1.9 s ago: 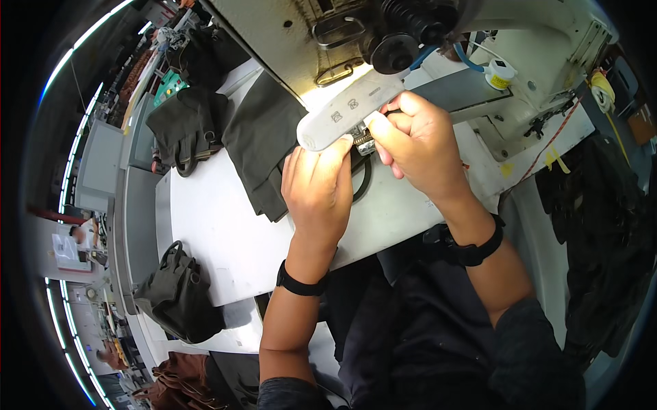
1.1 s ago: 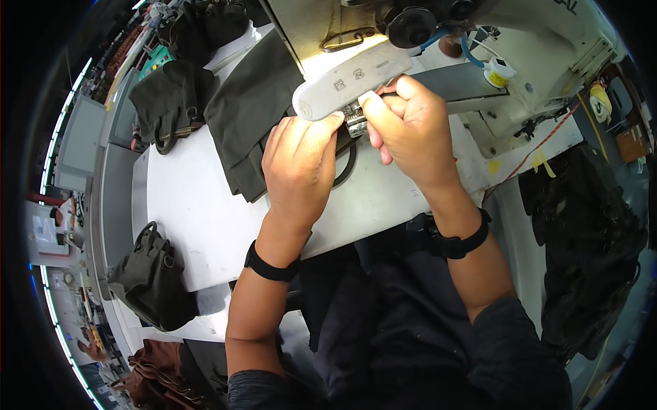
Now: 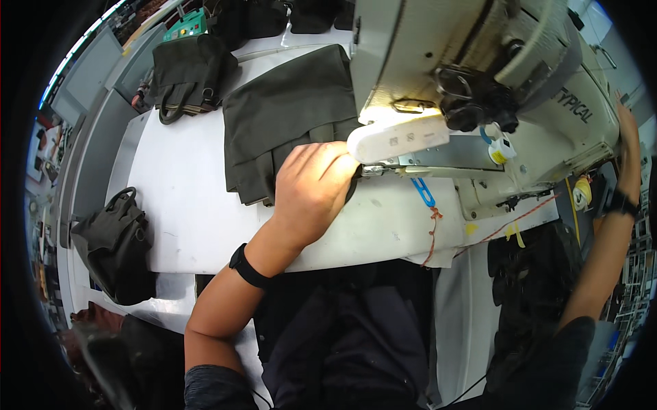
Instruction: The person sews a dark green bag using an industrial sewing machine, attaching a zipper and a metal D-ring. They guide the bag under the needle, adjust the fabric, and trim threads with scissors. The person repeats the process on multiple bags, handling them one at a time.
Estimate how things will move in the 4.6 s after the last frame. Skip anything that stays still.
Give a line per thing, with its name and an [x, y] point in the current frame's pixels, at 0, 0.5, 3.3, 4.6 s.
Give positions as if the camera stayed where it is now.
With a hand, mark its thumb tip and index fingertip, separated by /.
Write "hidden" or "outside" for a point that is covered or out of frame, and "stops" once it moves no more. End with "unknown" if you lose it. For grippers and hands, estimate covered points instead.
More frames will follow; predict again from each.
dark green zippered bag: [287, 118] [280, 124] [287, 159] [315, 251]
left hand: [346, 166]/[354, 158] [339, 161]/[352, 151] [334, 124]/[359, 113] [342, 158]/[338, 157]
right hand: [618, 102]/[610, 106] [625, 118]/[620, 113] [587, 226]/[575, 213] [386, 141]/[378, 143]

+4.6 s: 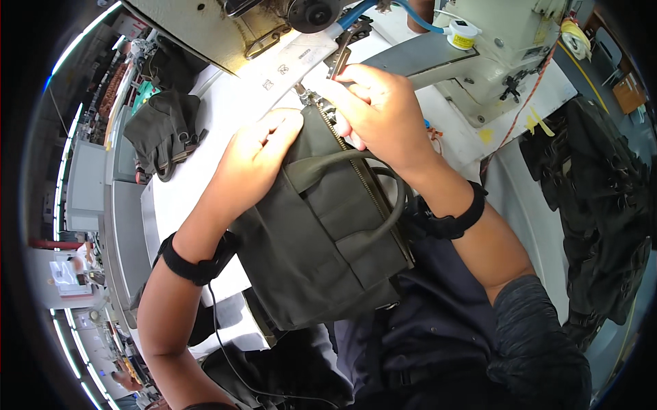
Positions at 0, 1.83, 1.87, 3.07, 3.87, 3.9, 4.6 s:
left hand: [297, 126]/[301, 127] [287, 127]/[301, 123] [285, 126]/[298, 121] [306, 123]/[311, 125] [306, 112]/[314, 107] [306, 111]/[314, 107] [303, 116]/[313, 102]
right hand: [326, 87]/[324, 93] [312, 123]/[323, 152] [310, 124]/[318, 152] [328, 137]/[329, 151] [337, 125]/[352, 155] [337, 125]/[352, 155] [327, 118]/[337, 143]

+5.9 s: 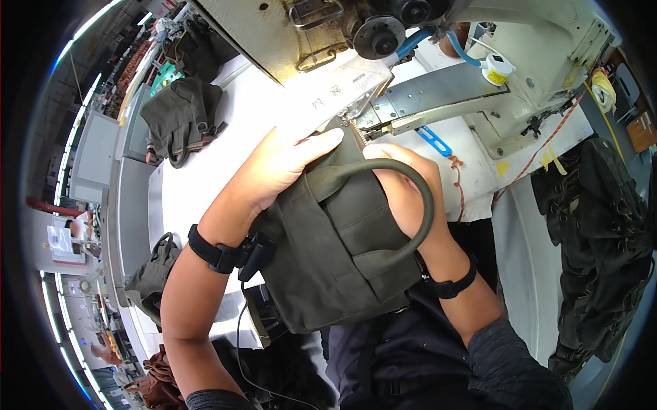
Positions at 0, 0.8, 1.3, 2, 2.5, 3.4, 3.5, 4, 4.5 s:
dark green zippered bag: [334, 238] [327, 237] [324, 234] [312, 219] [304, 212] [323, 212] [322, 213] [310, 210] [314, 164]
left hand: [338, 132]/[339, 140] [342, 138]/[343, 110] [334, 124]/[330, 114] [327, 105]/[333, 95] [343, 106]/[361, 91] [311, 146]/[329, 128] [312, 145]/[329, 128] [324, 106]/[334, 102] [349, 71]/[350, 77]
right hand: [368, 156]/[363, 156] [364, 191]/[376, 203] [365, 177]/[390, 205] [370, 165]/[369, 174] [382, 168]/[379, 173] [385, 182]/[379, 173] [382, 182]/[376, 174] [372, 170]/[375, 190] [336, 170]/[344, 177]

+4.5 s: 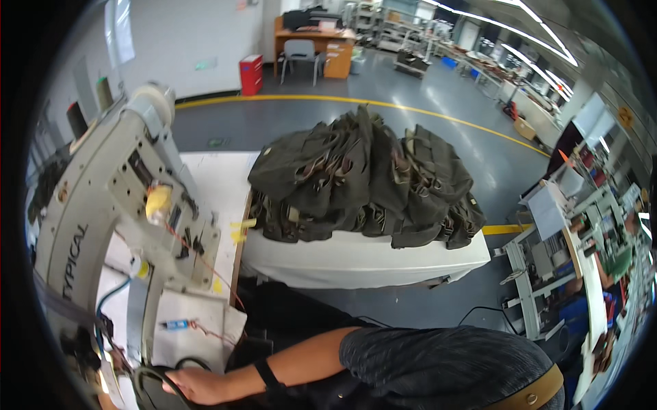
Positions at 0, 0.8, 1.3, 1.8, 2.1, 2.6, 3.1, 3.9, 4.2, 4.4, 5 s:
dark green zippered bag: [159, 395] outside outside outside outside outside outside outside [184, 409] [174, 400] [171, 400]
left hand: [114, 335]/[119, 333] outside outside outside [237, 409]/[224, 409] outside outside [189, 390]/[169, 378] outside outside/[167, 408] [240, 408]/[179, 397]
right hand: [167, 388]/[176, 386] outside unknown

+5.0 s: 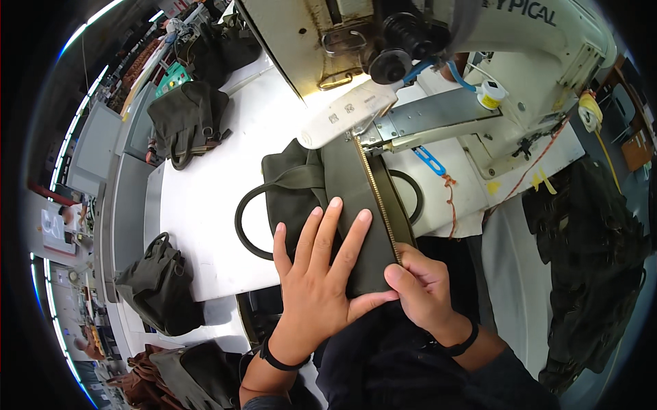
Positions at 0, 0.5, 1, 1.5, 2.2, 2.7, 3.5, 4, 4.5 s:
dark green zippered bag: [334, 200] [331, 188] [327, 180] [321, 175] [315, 165] [292, 151] [278, 149] [277, 148] [274, 156]
left hand: [400, 294]/[354, 213] [394, 272]/[353, 192] [385, 258]/[356, 185] [379, 243]/[357, 175] [361, 202]/[333, 146] [362, 184]/[353, 155] [342, 162]/[343, 150] [338, 156]/[340, 145] [336, 151]/[338, 141]
right hand: [387, 272]/[384, 283] [386, 246]/[377, 255] [378, 227]/[373, 238] [376, 214]/[373, 231] [360, 169]/[365, 195] [370, 148]/[360, 160] [358, 151]/[352, 164] [373, 147]/[360, 150] [365, 126]/[364, 138]

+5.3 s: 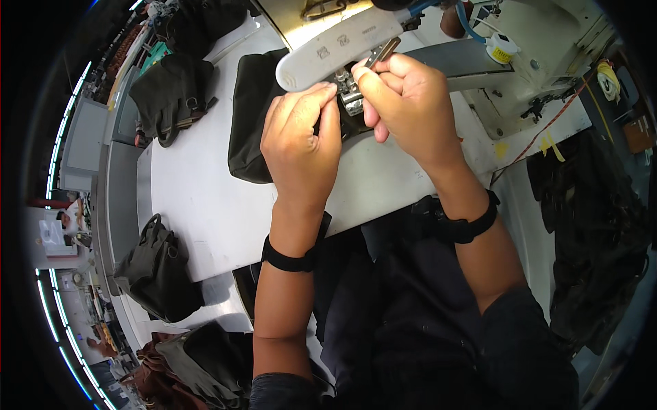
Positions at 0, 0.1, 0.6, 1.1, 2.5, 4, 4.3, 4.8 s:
dark green zippered bag: [262, 115] [258, 113] [287, 109] [329, 191] [320, 206] [328, 201] [332, 200] [336, 203]
left hand: [329, 100]/[332, 92] [329, 101]/[332, 93] [307, 144]/[291, 119] [336, 114]/[320, 93] [336, 92]/[346, 92] [334, 98]/[343, 77] [330, 99]/[336, 79] [326, 93]/[331, 95]
right hand: [359, 72]/[359, 84] [358, 72]/[358, 83] [360, 69]/[358, 81] [361, 74]/[359, 83] [361, 81]/[366, 91] [611, 50]/[607, 47] unknown

